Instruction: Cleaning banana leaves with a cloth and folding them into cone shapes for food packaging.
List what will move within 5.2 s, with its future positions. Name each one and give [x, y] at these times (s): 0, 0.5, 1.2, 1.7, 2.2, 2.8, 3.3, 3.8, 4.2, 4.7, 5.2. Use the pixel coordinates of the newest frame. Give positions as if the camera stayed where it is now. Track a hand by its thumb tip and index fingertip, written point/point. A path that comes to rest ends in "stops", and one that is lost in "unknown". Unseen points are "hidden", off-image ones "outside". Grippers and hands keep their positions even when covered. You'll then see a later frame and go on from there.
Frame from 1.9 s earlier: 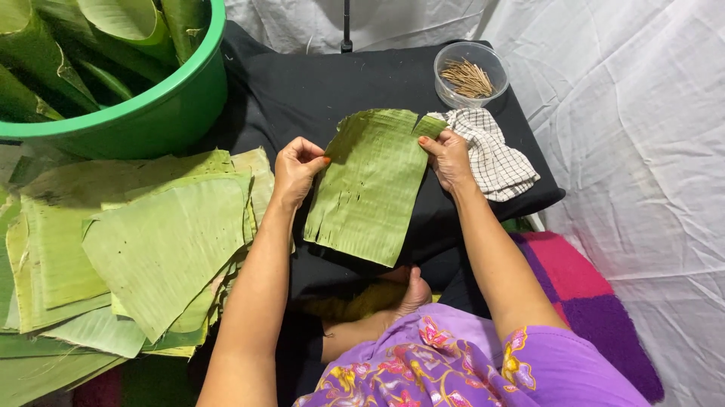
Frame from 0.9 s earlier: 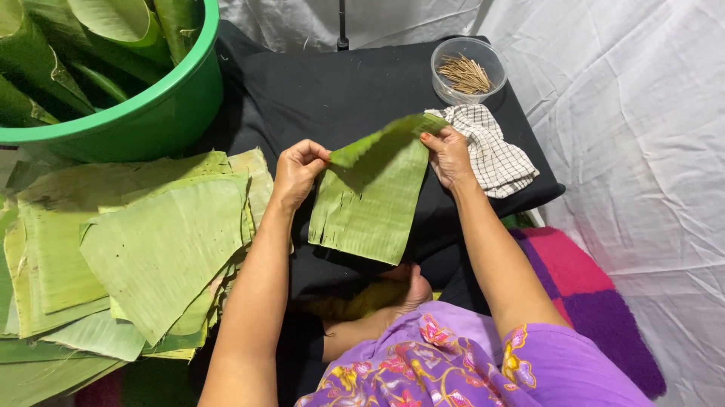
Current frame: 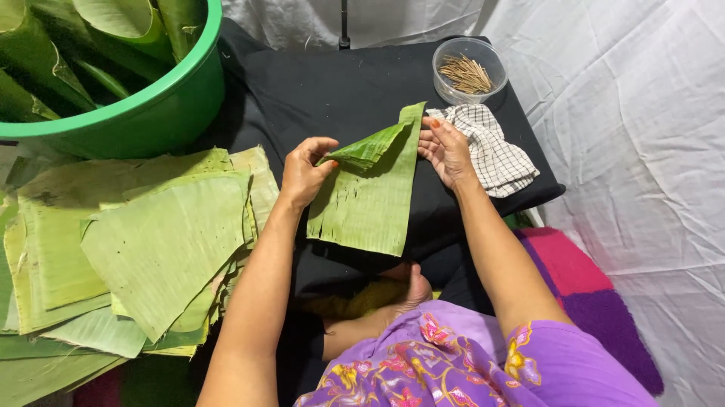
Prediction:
banana leaf piece: [368, 184] [370, 185] [372, 171] [370, 180] [375, 184] [377, 166] [389, 176] [393, 185] [392, 180] [397, 194] [379, 140]
left hand: [336, 167]/[336, 146] [336, 162]/[341, 149] [331, 161]/[337, 149] [326, 170]/[342, 145] [330, 160]/[336, 152] [330, 151]/[330, 136] [338, 164]/[342, 149] [340, 160]/[342, 151] [340, 160]/[338, 146] [365, 204]/[372, 178] [365, 199]/[373, 152]
right hand: [432, 119]/[423, 118] [437, 121]/[426, 104] [362, 167]/[364, 162] [370, 168]/[373, 163] [385, 174]/[385, 168] [413, 144]/[410, 137] [414, 165]/[416, 158] [396, 168]/[398, 148] [401, 180]/[400, 168] [400, 167]/[390, 171] [404, 101]/[420, 38]

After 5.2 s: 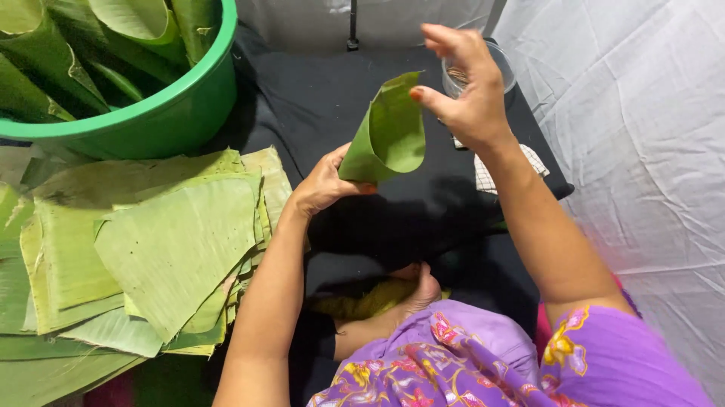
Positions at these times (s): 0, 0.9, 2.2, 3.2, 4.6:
banana leaf piece: [383, 136] [379, 144] [336, 124] [348, 148] [339, 150]
left hand: [370, 194]/[377, 147] [376, 216]/[377, 186] [363, 163]/[349, 127] [371, 174]/[359, 157] [358, 182]/[351, 159]
right hand: [408, 94]/[424, 31] [384, 132]/[384, 115] [368, 188]/[366, 182] [369, 196]/[357, 166] [367, 179]/[362, 154]

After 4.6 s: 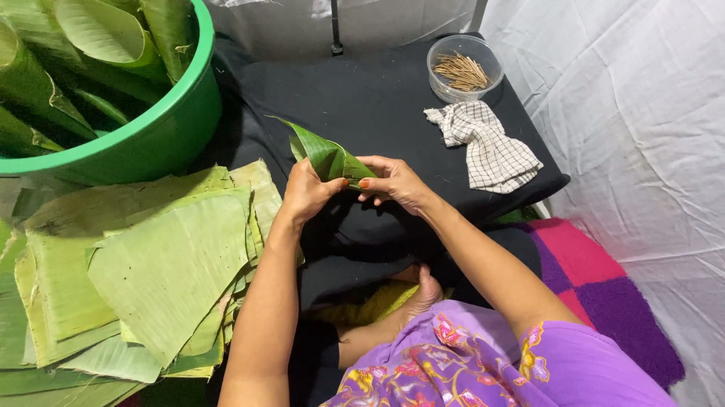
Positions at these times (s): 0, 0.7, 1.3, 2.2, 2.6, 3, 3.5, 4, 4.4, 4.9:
banana leaf piece: [328, 157] [339, 134] [328, 151] [324, 147] [337, 116] [383, 102] [413, 57] [430, 50] [436, 35] [415, 24]
left hand: [350, 188]/[341, 166] [348, 173]/[302, 114] [352, 182]/[339, 169] [348, 167]/[337, 160] [357, 139]/[345, 133] [403, 116]/[394, 112] [435, 74]/[419, 69] [444, 77]/[433, 50] [431, 66]/outside [423, 47]/[407, 46]
right hand: [359, 184]/[352, 159] [359, 167]/[362, 148] [359, 177]/[357, 155] [383, 168]/[380, 156] [437, 119]/[438, 115] [483, 68]/[479, 59] [478, 57]/[476, 48] [469, 95]/[469, 87] [454, 103]/[455, 97] [431, 116]/[431, 113]

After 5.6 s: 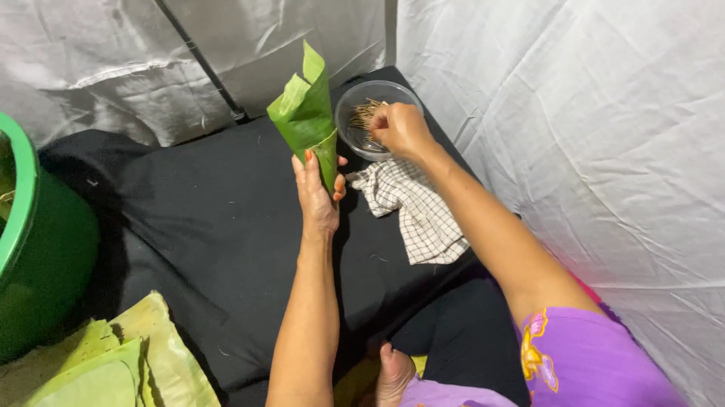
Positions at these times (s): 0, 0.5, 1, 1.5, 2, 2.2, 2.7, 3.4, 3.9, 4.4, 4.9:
banana leaf piece: [310, 120] [313, 123] [308, 122] [263, 125] [277, 126] [284, 127] [308, 122] [331, 124] [333, 121] [336, 122] [340, 122]
wooden toothpick: hidden hidden hidden [347, 206] [337, 193] [339, 179] [326, 176] hidden hidden hidden hidden
left hand: [305, 149]/[312, 143] [308, 152]/[316, 146] [305, 152]/[313, 146] [261, 159]/[278, 151] [270, 161]/[289, 152] [277, 162]/[292, 152] [301, 162]/[302, 147] [317, 157]/[330, 146] [328, 156]/[336, 143] [326, 160]/[331, 145] [331, 165]/[334, 147]
right hand: [376, 135]/[371, 134] [375, 143]/[379, 141] [361, 142]/[355, 133] [352, 190]/[346, 188] [348, 194]/[349, 195] [348, 186]/[338, 175] [334, 183]/[330, 176] [338, 177]/[336, 172] [338, 175]/[338, 171] [338, 177]/[337, 172] [346, 173]/[346, 169]

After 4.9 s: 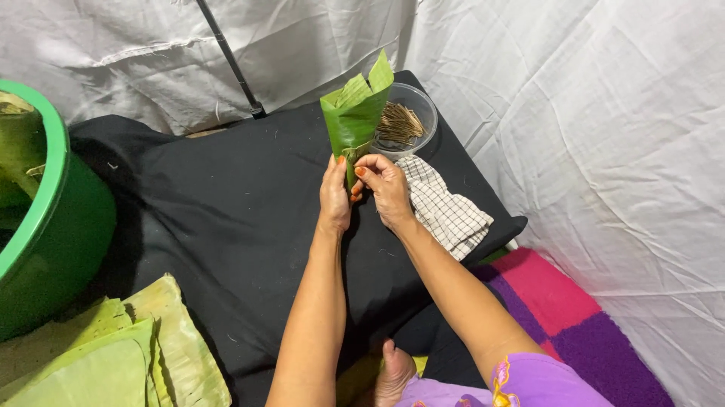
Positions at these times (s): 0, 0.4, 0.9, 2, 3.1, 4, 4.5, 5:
banana leaf piece: [353, 118] [353, 118] [357, 121] [329, 114] [319, 230] [325, 256] [309, 248] [314, 249]
left hand: [342, 159]/[345, 142] [343, 160]/[350, 143] [344, 161]/[356, 153] [312, 158]/[330, 153] [319, 285]/[313, 239] [300, 336]/[303, 301] [253, 314]/[240, 290] [234, 312]/[223, 287]
right hand: [357, 167]/[357, 164] [353, 166]/[355, 163] [355, 167]/[358, 162] [365, 166]/[351, 148] [333, 258]/[329, 217] [358, 219]/[353, 185] [358, 217]/[349, 209] [360, 224]/[343, 211]

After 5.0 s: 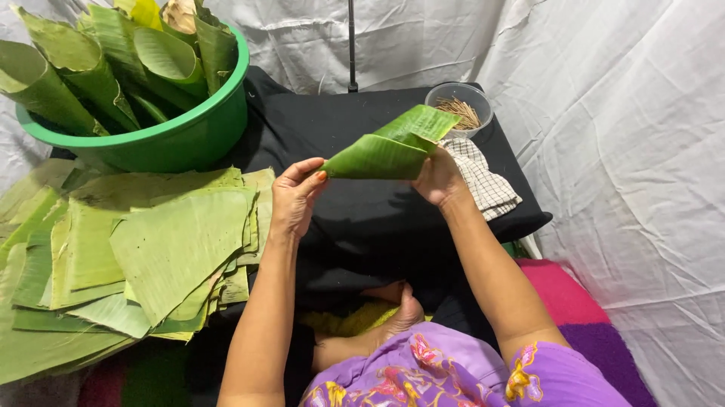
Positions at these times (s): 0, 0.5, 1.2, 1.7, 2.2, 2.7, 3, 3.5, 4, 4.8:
banana leaf piece: [385, 150] [379, 170] [340, 155] [314, 143] [235, 165] [185, 60] [205, 42] [184, 48] [185, 50] [185, 66]
left hand: [324, 174]/[319, 160] [305, 173]/[302, 162] [278, 176]/[269, 168] [237, 176]/[229, 165] [147, 182]/[136, 170] [113, 85]/[111, 76] [178, 88]/[184, 83] [172, 63]/[182, 83] [170, 66]/[172, 67] [54, 152]/[47, 135]
right hand: [422, 143]/[410, 135] [387, 160]/[381, 138] [389, 160]/[389, 135] [359, 133]/[382, 115] [267, 145]/[258, 131] [219, 53]/[217, 45] [235, 28]/[235, 23] [208, 43]/[212, 23] [221, 49]/[219, 26] [175, 156]/[201, 123]

